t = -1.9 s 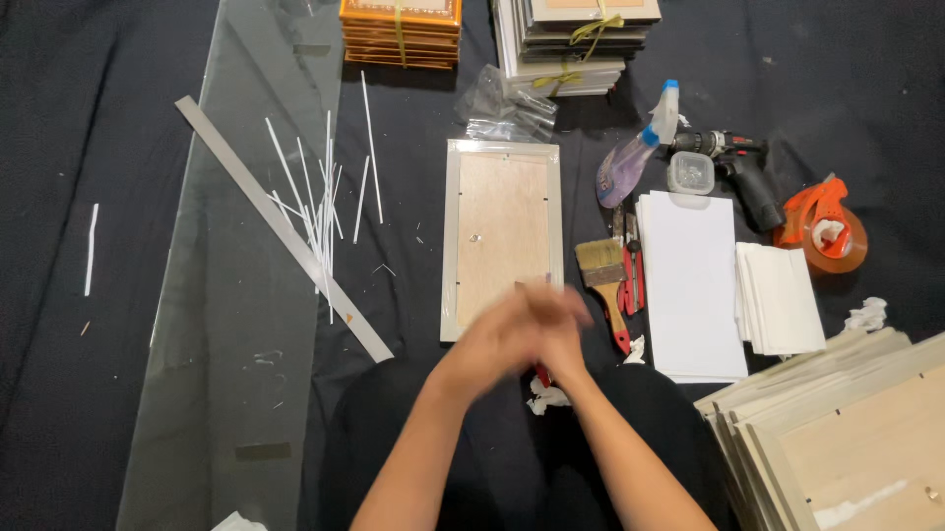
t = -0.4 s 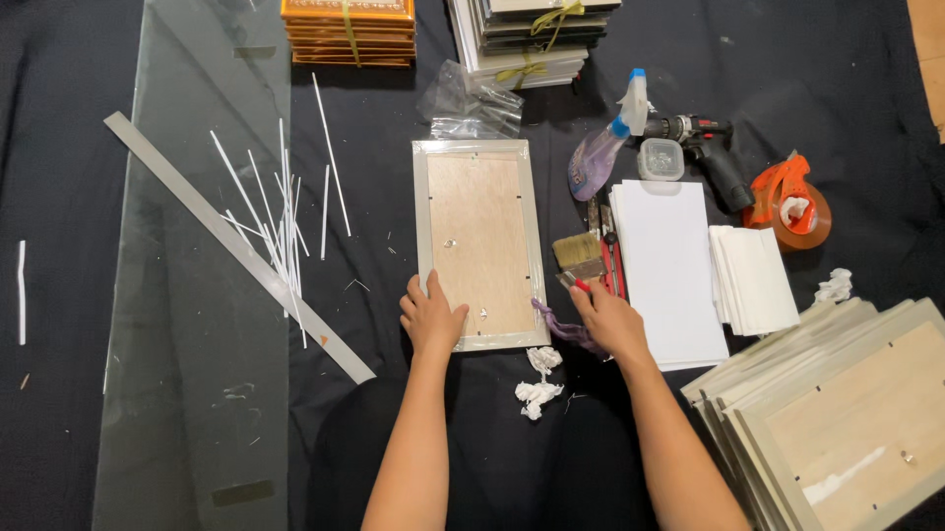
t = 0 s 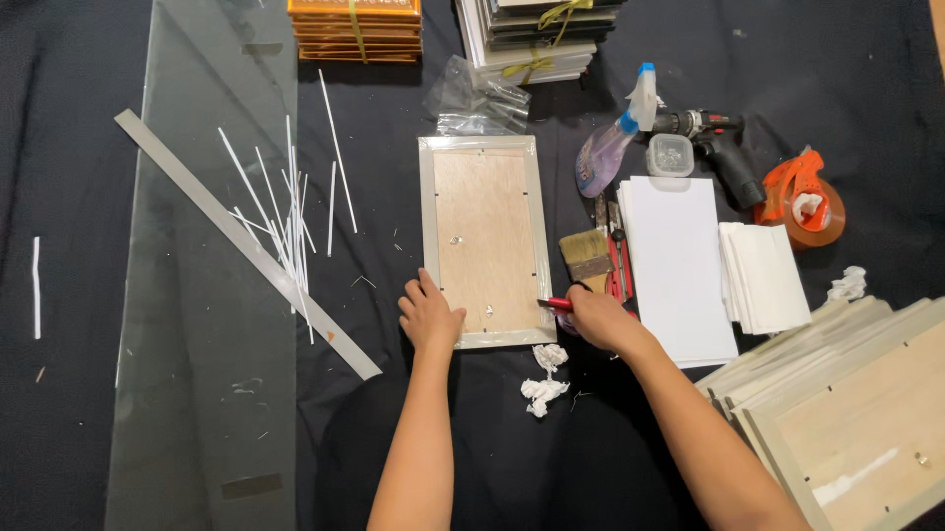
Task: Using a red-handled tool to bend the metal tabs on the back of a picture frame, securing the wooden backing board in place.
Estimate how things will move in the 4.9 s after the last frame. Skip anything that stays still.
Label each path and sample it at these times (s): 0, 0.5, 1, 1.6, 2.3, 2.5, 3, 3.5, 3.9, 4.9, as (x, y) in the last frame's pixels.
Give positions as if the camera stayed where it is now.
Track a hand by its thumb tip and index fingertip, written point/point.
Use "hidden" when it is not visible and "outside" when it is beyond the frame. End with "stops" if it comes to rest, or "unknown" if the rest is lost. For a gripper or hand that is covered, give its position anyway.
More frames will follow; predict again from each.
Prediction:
red utility knife with purple ribbon: (563, 305) (513, 308) (508, 308) (502, 304) (505, 312) (502, 310) (506, 306) (495, 316) (504, 310) (504, 332)
right hand: (572, 316)/(574, 306) (504, 318)/(517, 304) (500, 322)/(511, 307) (495, 323)/(500, 304) (515, 321)/(509, 304) (507, 318)/(505, 308) (511, 316)/(506, 307) (500, 322)/(497, 313) (511, 318)/(508, 309) (528, 347)/(511, 331)

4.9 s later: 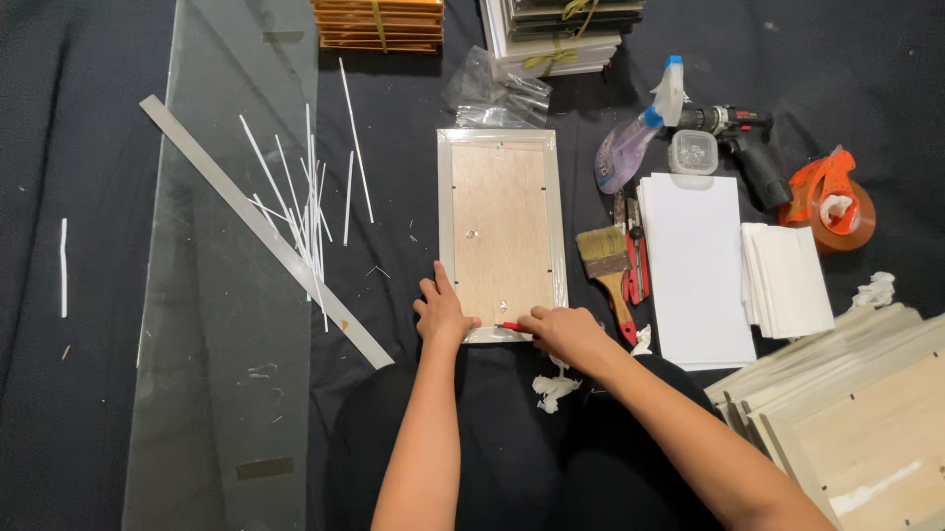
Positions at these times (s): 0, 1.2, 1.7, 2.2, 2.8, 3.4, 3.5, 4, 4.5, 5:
red utility knife with purple ribbon: (518, 327) (487, 294) (485, 288) (468, 285) hidden hidden hidden hidden (550, 296) (543, 295)
left hand: (479, 319)/(433, 265) (461, 303)/(435, 270) (460, 304)/(437, 271) (460, 303)/(439, 272) (449, 291)/(436, 268) (453, 299)/(440, 272) (453, 303)/(440, 275) (455, 301)/(440, 268) (462, 282)/(437, 266) (499, 305)/(471, 250)
right hand: (542, 343)/(525, 327) (484, 308)/(483, 289) (488, 299)/(483, 282) (466, 298)/(473, 288) (442, 302)/(457, 301) (410, 290)/(419, 294) (404, 284)/(418, 289) (428, 273)/(432, 287) (542, 311)/(559, 294) (533, 308)/(551, 285)

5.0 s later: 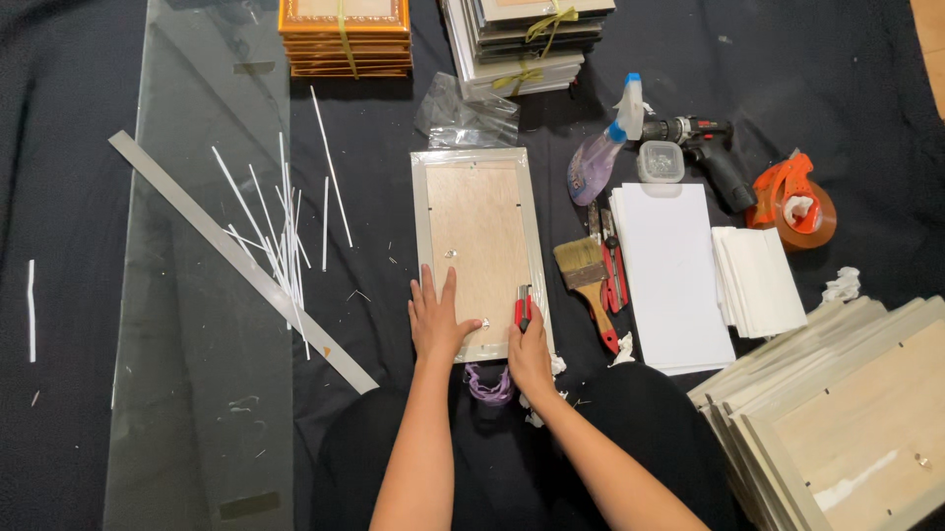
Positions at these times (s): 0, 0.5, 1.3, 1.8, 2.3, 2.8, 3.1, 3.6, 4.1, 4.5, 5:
red utility knife with purple ribbon: (524, 311) (526, 311) (526, 307) (539, 308) (548, 306) (553, 285) (514, 236) (508, 227) (518, 226) (524, 226) (535, 229)
right hand: (515, 325)/(532, 300) (516, 326)/(533, 301) (522, 313)/(534, 303) (528, 321)/(535, 305) (550, 313)/(549, 302) (547, 299)/(544, 288) (511, 260)/(517, 231) (497, 242)/(516, 218) (509, 238)/(526, 222) (521, 234)/(529, 226) (539, 224)/(536, 221)

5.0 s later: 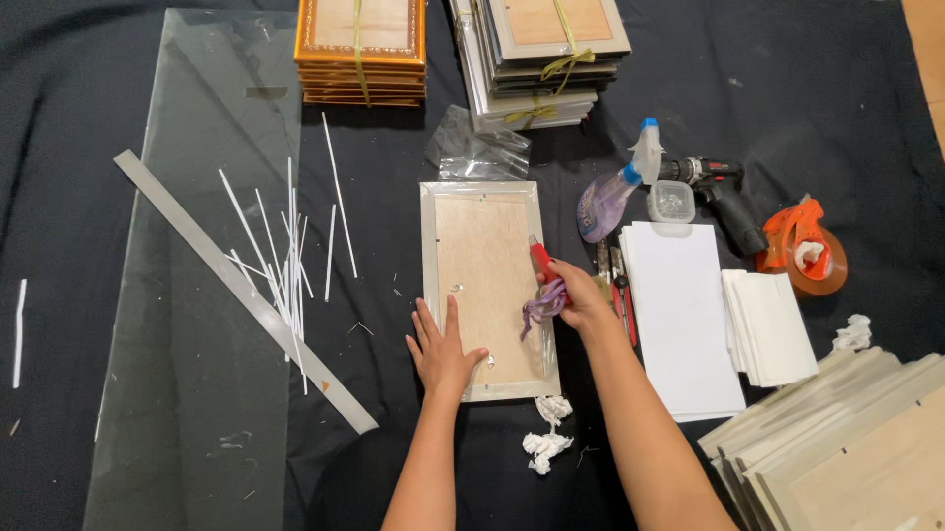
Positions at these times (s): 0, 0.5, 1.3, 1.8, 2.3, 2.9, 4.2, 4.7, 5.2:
red utility knife with purple ribbon: (543, 265) (547, 247) (505, 211) (501, 212) (504, 192) (506, 183) (489, 250) (459, 245) (460, 240)
left hand: (487, 351)/(449, 297) (488, 354)/(451, 298) (491, 350)/(446, 293) (490, 351)/(446, 294) (489, 353)/(446, 296) (489, 353)/(445, 295) (482, 341)/(446, 297) (472, 341)/(420, 301) (470, 339)/(420, 300)
right hand: (547, 261)/(544, 257) (549, 256)/(548, 246) (512, 221)/(509, 205) (503, 222)/(506, 206) (515, 188)/(521, 191) (518, 181)/(514, 180) (493, 260)/(486, 245) (468, 251)/(460, 235) (468, 244)/(456, 231)

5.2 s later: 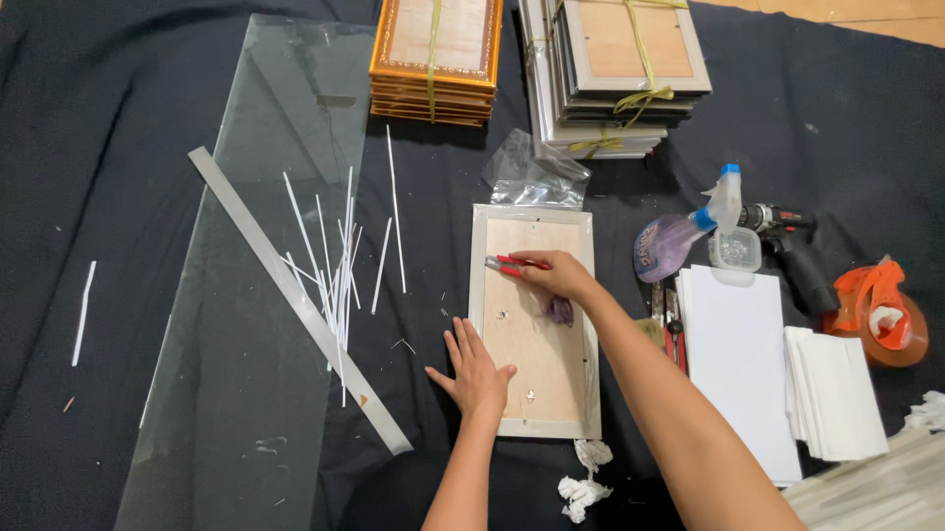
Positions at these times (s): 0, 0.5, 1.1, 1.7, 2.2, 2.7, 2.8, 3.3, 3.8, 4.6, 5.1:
red utility knife with purple ribbon: (512, 265) (509, 267) (494, 262) (505, 266) (489, 264) (475, 262) (472, 262) (628, 303) (614, 332) stops
left hand: (513, 369)/(466, 322) (513, 368)/(466, 322) (513, 367)/(466, 323) (512, 365)/(465, 321) (514, 367)/(467, 323) (492, 381)/(475, 336) (489, 380)/(472, 335) (513, 369)/(468, 322) (458, 341)/(463, 334) (480, 369)/(468, 345) (480, 367)/(468, 347)
right hand: (521, 270)/(509, 256) (514, 274)/(508, 261) (499, 271)/(505, 265) (511, 272)/(510, 262) (466, 276)/(474, 278) (434, 271)/(440, 276) (435, 271)/(445, 269) (649, 329)/(645, 297) (614, 363)/(613, 338) (603, 338)/(612, 346) (611, 339)/(615, 346)

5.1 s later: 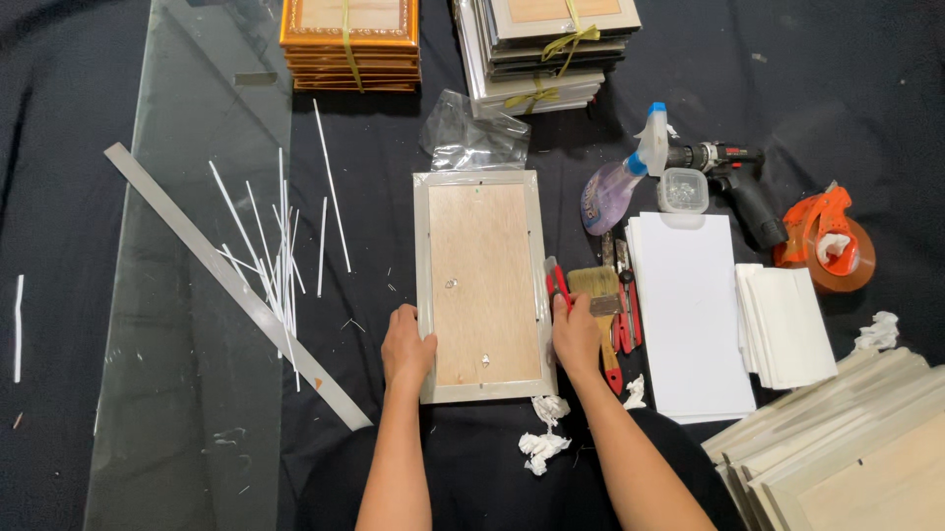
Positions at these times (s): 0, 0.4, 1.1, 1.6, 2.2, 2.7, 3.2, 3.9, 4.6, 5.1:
wooden paintbrush with red handle tip: (600, 311) (642, 307) stops
right hand: (559, 296)/(566, 303) (561, 302)/(571, 318) (534, 323)/(551, 318) (480, 374)/(473, 405) (480, 380)/(472, 408) (525, 227)/(546, 227) (526, 231)/(543, 228) (476, 183)/(481, 172) (434, 229)/(411, 212) (436, 227)/(416, 226)

